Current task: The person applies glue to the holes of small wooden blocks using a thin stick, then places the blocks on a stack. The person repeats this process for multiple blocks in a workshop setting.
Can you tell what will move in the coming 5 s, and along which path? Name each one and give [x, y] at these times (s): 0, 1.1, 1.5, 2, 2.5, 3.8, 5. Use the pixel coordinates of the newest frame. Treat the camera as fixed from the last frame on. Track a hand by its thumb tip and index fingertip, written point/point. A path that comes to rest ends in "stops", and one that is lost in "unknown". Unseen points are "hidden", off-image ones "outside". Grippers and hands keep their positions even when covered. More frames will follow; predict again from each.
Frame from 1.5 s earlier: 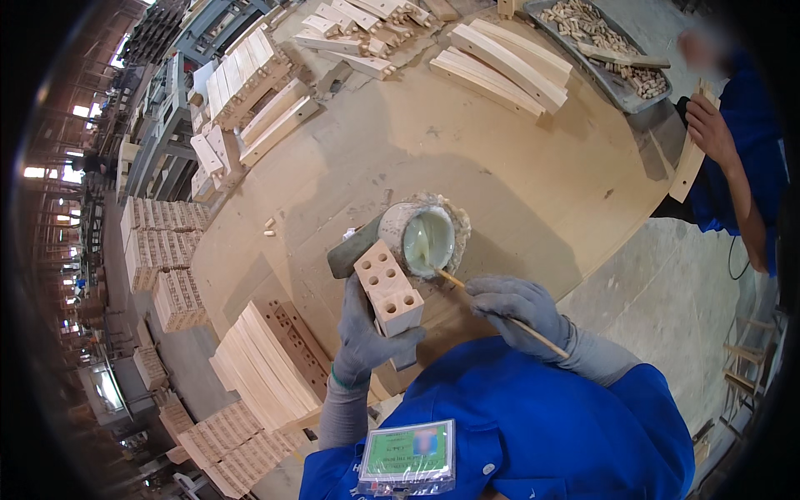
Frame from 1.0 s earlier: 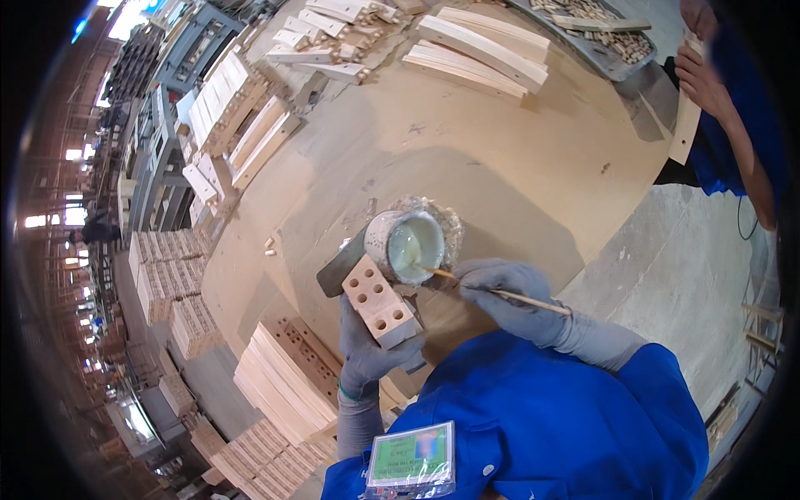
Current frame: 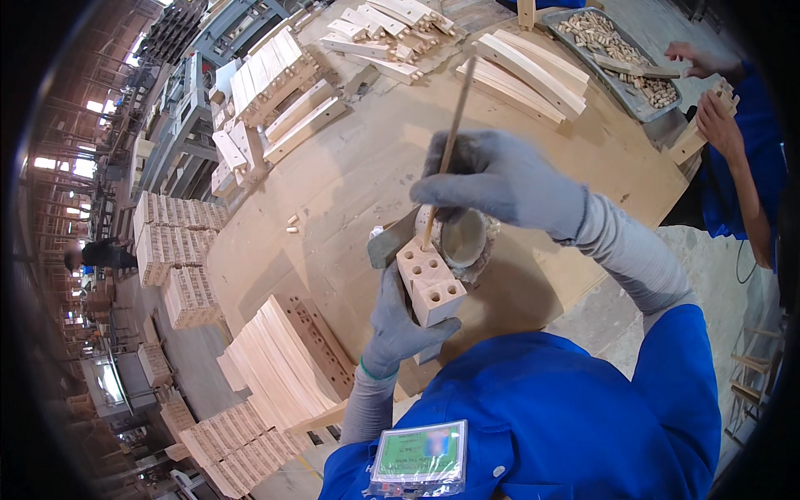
thin wooden glue stick: [450, 151] [420, 154] [434, 142] [438, 164] [412, 166] [511, 197] [459, 185]
right hand: [422, 188]/[440, 192] [399, 203]/[406, 194] [402, 190]/[414, 182] [423, 210]/[420, 190] [405, 217]/[417, 211] [504, 184]/[504, 191] [439, 232]/[446, 230]

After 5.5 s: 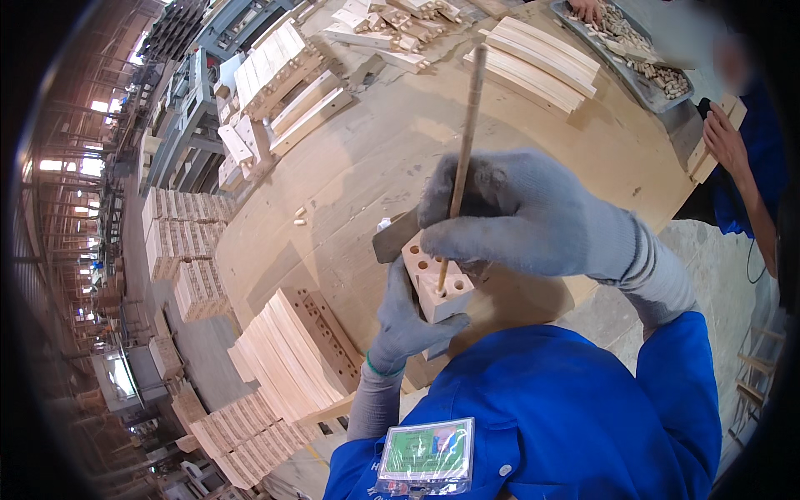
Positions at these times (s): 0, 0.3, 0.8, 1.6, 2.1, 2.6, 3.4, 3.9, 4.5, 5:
bundle of drilled wooden blocks: [436, 285] [434, 283] [433, 283] [431, 283] [409, 330] [348, 314] [313, 298] [364, 304] [403, 267] [428, 278]
thin wooden glue stick: [461, 171] [516, 162] [501, 181] [488, 172] [480, 193] [429, 245] [368, 306] [555, 218] [534, 222] [535, 266]
left hand: [464, 317]/[418, 250] [463, 316]/[420, 249] [461, 318]/[419, 253] [456, 315]/[418, 249] [444, 351]/[375, 294] [410, 353]/[426, 340] [374, 338]/[315, 257] [390, 356]/[360, 266] [424, 316]/[400, 226] [458, 323]/[403, 239]
right hand: [438, 236]/[440, 223] [483, 195]/[482, 193] [483, 231]/[473, 219] [473, 227]/[467, 207] [485, 200]/[465, 179] [349, 326]/[289, 267] [355, 357]/[319, 289] [537, 226]/[539, 212] [502, 230]/[509, 218] [516, 278]/[522, 267]

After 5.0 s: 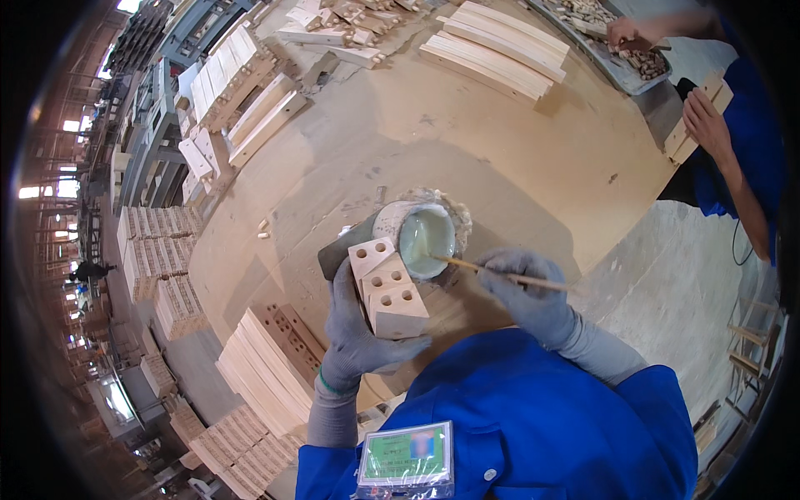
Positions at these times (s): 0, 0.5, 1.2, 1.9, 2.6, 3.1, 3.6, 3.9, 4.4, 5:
thin wooden glue stick: [502, 274] [522, 279] [504, 206] [413, 135] [389, 144] [373, 136] [501, 229] [504, 268] [474, 240] [439, 164]
right hand: [482, 287]/[488, 275] [495, 285]/[499, 276] [505, 192]/[506, 193] [380, 181]/[397, 181] [362, 183]/[374, 176] [356, 192]/[369, 173] [488, 243]/[484, 228] [481, 280]/[480, 271] [496, 229]/[494, 231] [399, 214]/[412, 213]

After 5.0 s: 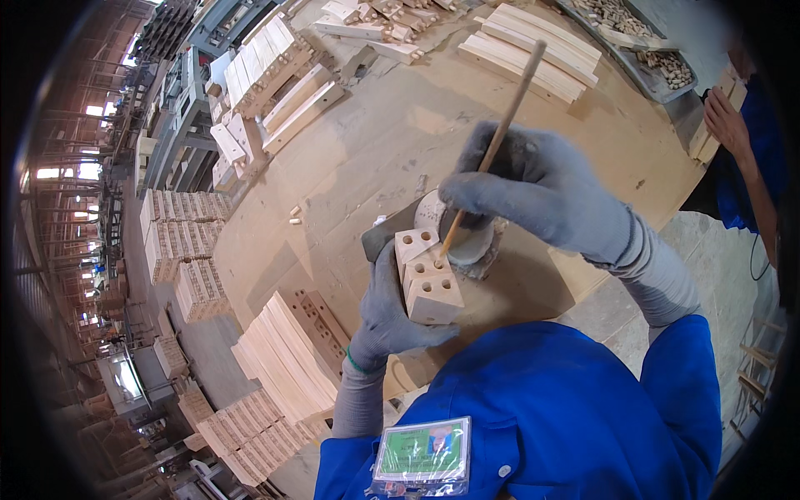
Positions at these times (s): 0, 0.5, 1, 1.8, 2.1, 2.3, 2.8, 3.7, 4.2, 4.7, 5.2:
thin wooden glue stick: [492, 150] [487, 150] [449, 152] [505, 196] [542, 259] [548, 250] [550, 235] [537, 223] [495, 184] [492, 173] [476, 178]
right hand: [456, 192]/[462, 196] [456, 193]/[469, 194] [420, 198]/[429, 192] [488, 196]/[488, 174] [517, 260]/[527, 249] [522, 260]/[528, 246] [528, 243]/[532, 231] [553, 211]/[553, 207] [452, 258]/[457, 239] [447, 224]/[461, 215] [440, 235]/[435, 203]

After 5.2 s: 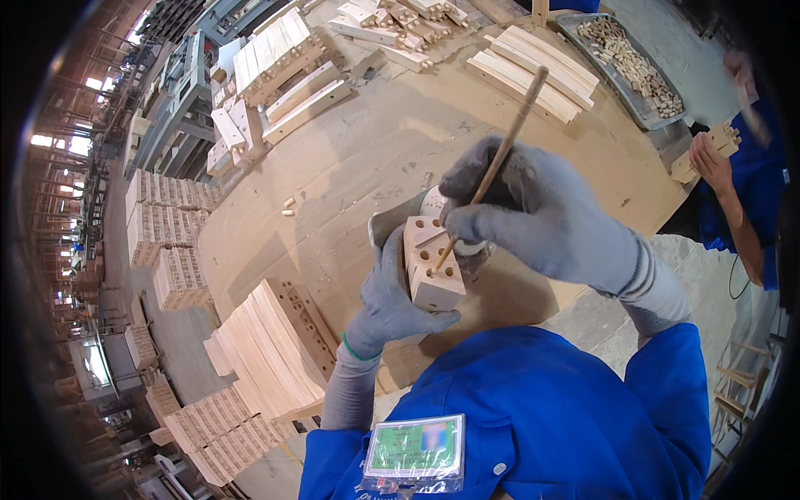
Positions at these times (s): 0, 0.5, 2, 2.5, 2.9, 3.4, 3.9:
bundle of drilled wooden blocks: [431, 266] [431, 265] [293, 332] [315, 281] [527, 131] [519, 83] [517, 103]
thin wooden glue stick: [492, 170] [485, 163] [577, 282] [575, 234] [571, 230] [573, 213] [575, 211]
left hand: [452, 311]/[407, 223] [453, 311]/[408, 224] [234, 339]/[247, 298] [201, 296]/[234, 200] [489, 82]/[488, 84] [504, 51]/[485, 68] [532, 197]/[515, 176]
right hand: [457, 218]/[453, 189] [455, 222]/[456, 195] [554, 257]/[550, 233] [572, 224]/[561, 212] [567, 232]/[560, 219] [573, 229]/[564, 221] [574, 221]/[563, 212]

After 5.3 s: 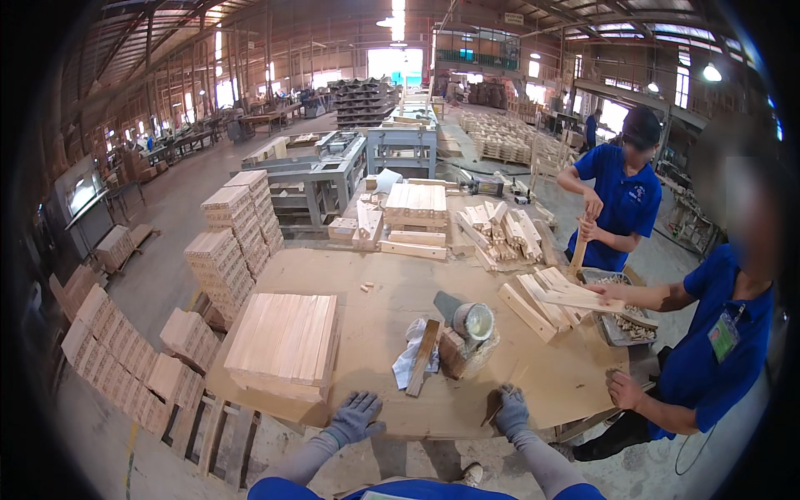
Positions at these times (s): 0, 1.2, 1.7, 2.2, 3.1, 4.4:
left hand: [383, 425]/[377, 400] [378, 407]/[364, 392] [378, 412]/[363, 393] [381, 411]/[366, 392] [382, 406]/[367, 387] [383, 405]/[369, 386]
right hand: [497, 405]/[500, 389] [515, 398]/[515, 388] [515, 403]/[515, 390] [517, 401]/[519, 388] [514, 389]/[517, 385] [510, 398]/[511, 393]

